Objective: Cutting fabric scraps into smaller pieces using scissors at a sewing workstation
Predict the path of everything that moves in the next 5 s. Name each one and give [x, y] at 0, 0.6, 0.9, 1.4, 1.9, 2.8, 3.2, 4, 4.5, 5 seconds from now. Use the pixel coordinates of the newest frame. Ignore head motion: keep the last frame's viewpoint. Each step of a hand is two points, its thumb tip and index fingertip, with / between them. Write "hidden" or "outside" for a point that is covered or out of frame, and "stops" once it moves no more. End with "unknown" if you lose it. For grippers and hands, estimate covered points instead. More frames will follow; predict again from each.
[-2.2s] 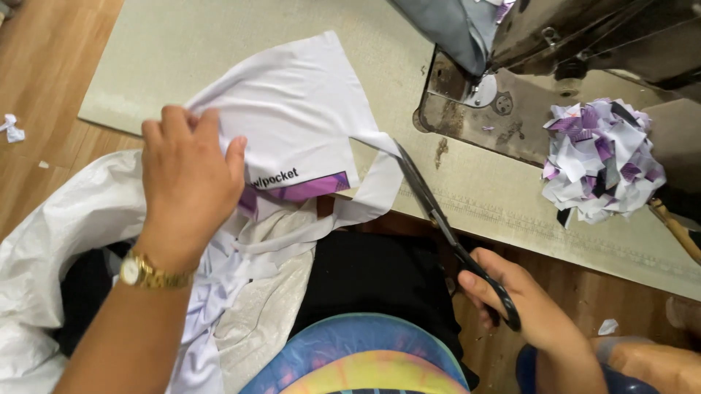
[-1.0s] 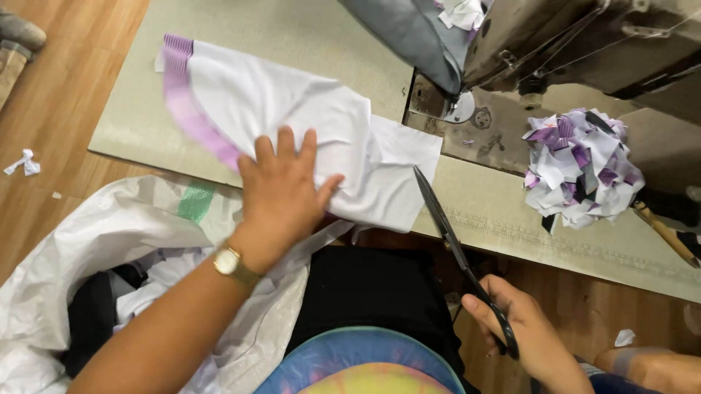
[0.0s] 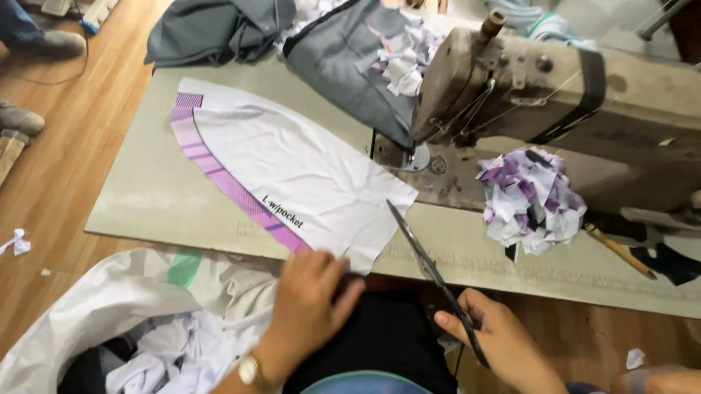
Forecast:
large black scissors: [434, 271] [430, 276] [426, 279] [403, 327] [403, 321] [375, 291] [360, 276] [333, 258] [302, 247] [278, 241]
white fabric with purple border and lettering: [268, 186] [267, 183] [266, 190] [267, 191] [265, 188] [264, 187] [263, 192] [251, 210] [243, 227] [231, 234]
thin white fabric strip: [280, 301] [270, 302] [274, 317] [270, 320] [246, 323] stops
left hand: [361, 282]/[346, 266] [349, 300]/[336, 276] [352, 308]/[332, 326] [366, 310]/[360, 312] [341, 297]/[330, 265] [333, 290]/[328, 262] [319, 266]/[322, 263] [336, 304]/[342, 302] [332, 320]/[334, 319] [332, 321]/[335, 324]
right hand: [438, 312]/[468, 325] [435, 319]/[460, 333] [439, 322]/[457, 337] [432, 375]/outside [447, 378]/[440, 345] [398, 338]/[418, 346] [379, 317]/[408, 326] [348, 288]/[375, 298] [319, 276]/[350, 286] [287, 267]/[331, 269]

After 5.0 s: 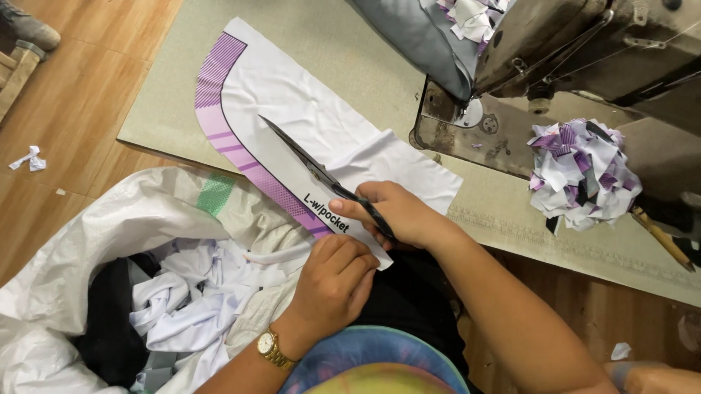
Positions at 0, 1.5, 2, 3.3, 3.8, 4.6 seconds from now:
large black scissors: [323, 176] [286, 166] [269, 156] [311, 121] [335, 144] [303, 130]
white fabric with purple border and lettering: [279, 159] [252, 161] [250, 164] [255, 161] [239, 155] [231, 155]
plain white fabric panel: hidden [348, 149] [353, 153] [355, 110] [376, 121] [290, 279]
left hand: [374, 262]/[376, 265] [250, 165]/[235, 145] [270, 174]/[253, 156] [253, 172]/[248, 170] [221, 178]/[222, 180] [213, 175]/[212, 176]
right hand: [329, 204]/[374, 212] [283, 191]/[310, 211] [268, 182]/[290, 209] [316, 134]/[334, 170] [346, 167]/[370, 191] [313, 152]/[342, 173]

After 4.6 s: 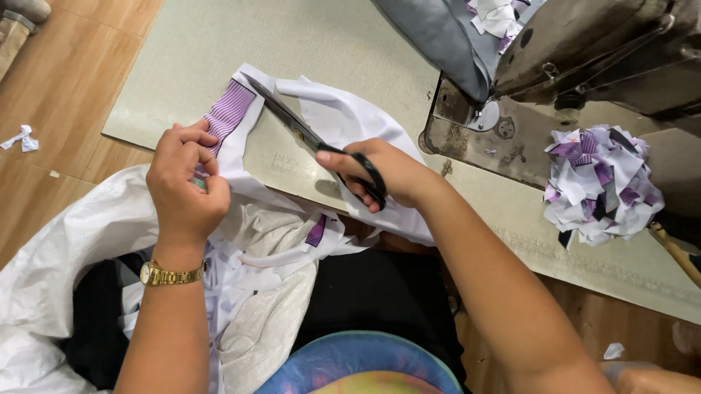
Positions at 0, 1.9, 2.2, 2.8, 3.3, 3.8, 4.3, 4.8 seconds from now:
large black scissors: [307, 136] [430, 139] [428, 142] [422, 141] [429, 170] [496, 266] [479, 251] [475, 251]
white fabric with purple border and lettering: [228, 159] [77, 354] [309, 128] [290, 107] [295, 114] [360, 161] [382, 155] [382, 155]
left hand: [209, 179]/[208, 182] outside [302, 70]/[271, 46] [266, 117]/[287, 83] [358, 174]/[347, 130] [410, 235]/[400, 182] [508, 314]/[585, 292] unknown
right hand: [316, 160]/[347, 182] [434, 193]/[444, 204] [429, 196]/[439, 203] [425, 195]/[438, 201] [427, 210]/[446, 223] [513, 317]/[491, 326] [503, 288]/[479, 293] [498, 292]/[477, 307]

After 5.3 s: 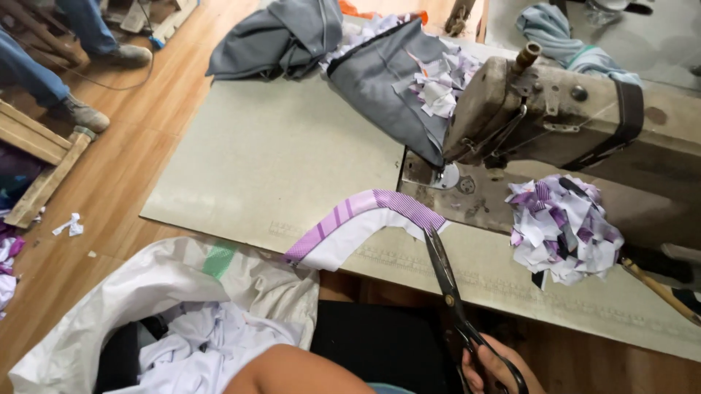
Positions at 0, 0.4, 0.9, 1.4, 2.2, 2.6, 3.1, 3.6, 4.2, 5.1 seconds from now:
large black scissors: [451, 298] [456, 297] [450, 302] [436, 306] [472, 312] [449, 315] [430, 318] [423, 305] [419, 294] [429, 323]
white fabric with purple border and lettering: [361, 213] [352, 215] [358, 192] [334, 176] [351, 215] [373, 229] [380, 246] [382, 252] [384, 255] [387, 260]
left hand: outside [315, 288]/[316, 263] [329, 223]/[317, 197] [342, 189]/[328, 168] [353, 273]/[360, 232] [360, 261]/[367, 233] [371, 305]/[374, 266] [365, 308]/[375, 273] [361, 310]/[375, 276] [365, 319]/[387, 280]
right hand: [478, 344]/[464, 362] [480, 342]/[469, 363] [467, 346]/[460, 369] [456, 365]/[462, 387] [478, 373]/[479, 375] [469, 373]/[456, 381] [454, 374]/[441, 379] [436, 360]/[443, 372] [425, 333]/[435, 351] [445, 377]/[444, 390]

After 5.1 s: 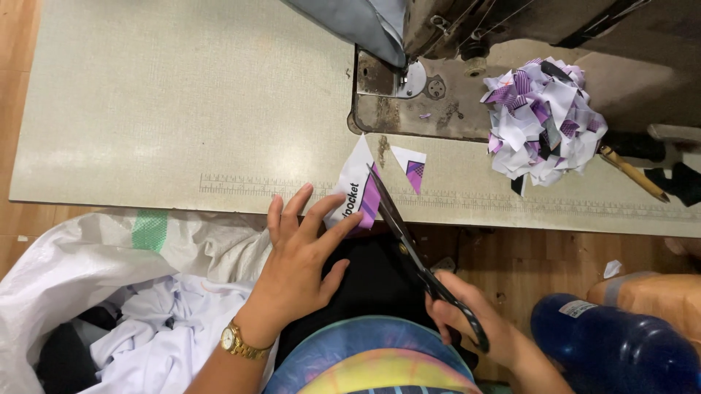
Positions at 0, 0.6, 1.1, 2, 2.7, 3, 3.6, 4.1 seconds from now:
large black scissors: [412, 252] [402, 238] [443, 226] [432, 271] [409, 249] [403, 239] [433, 229] [433, 268]
small white and purple fabric piece: hidden hidden [430, 161] [461, 163] stops
small white and purple fabric piece: hidden hidden hidden hidden hidden hidden [418, 156] [448, 156]
left hand: [342, 262]/[360, 217] [338, 265]/[358, 221] [343, 265]/[362, 212] [339, 259]/[355, 200] [337, 267]/[363, 215] [337, 273]/[363, 223] [344, 265]/[361, 214] [357, 259]/[377, 208]
right hand: [434, 303]/[434, 312] [418, 283]/[430, 297] [458, 275]/[460, 295] [475, 323]/[455, 330] [425, 305]/[435, 313] [419, 287]/[427, 302] [440, 268]/[450, 286] [463, 326]/[458, 324]

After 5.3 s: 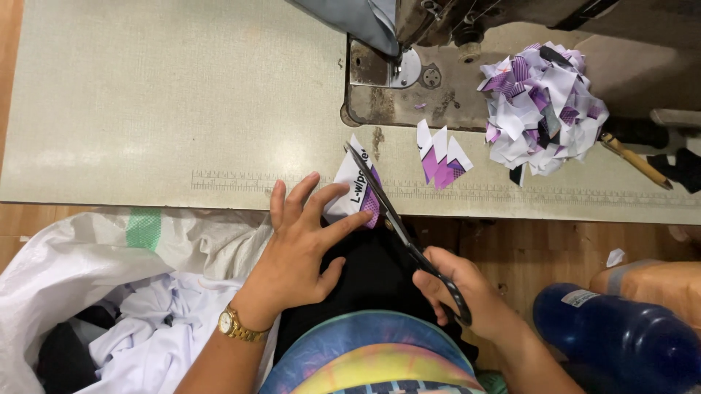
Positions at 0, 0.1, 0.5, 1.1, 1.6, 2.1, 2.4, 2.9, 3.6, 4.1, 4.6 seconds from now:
large black scissors: [399, 228] [396, 222] [420, 228] [448, 260] [429, 256] [421, 249] [413, 241] [400, 227] [456, 227] [427, 251] [420, 243]
small lettered white and purple fabric piece: hidden hidden [395, 168] [438, 153] stops
left hand: [337, 264]/[370, 216] [337, 265]/[370, 216] [341, 261]/[364, 209] [351, 255]/[373, 200] [344, 262]/[372, 205] [343, 262]/[366, 207] [342, 261]/[366, 208] [340, 264]/[367, 213] [363, 249]/[366, 188] [358, 260]/[376, 211] [344, 264]/[372, 218]
right hand: [414, 274]/[429, 287] [410, 268]/[426, 279] [421, 284]/[457, 286] [475, 317]/[471, 312] [463, 313]/[462, 311] [449, 303]/[442, 306] [435, 301]/[449, 303] [418, 279]/[431, 286] [479, 290]/[474, 297] [458, 311]/[458, 311] [446, 299]/[460, 304]

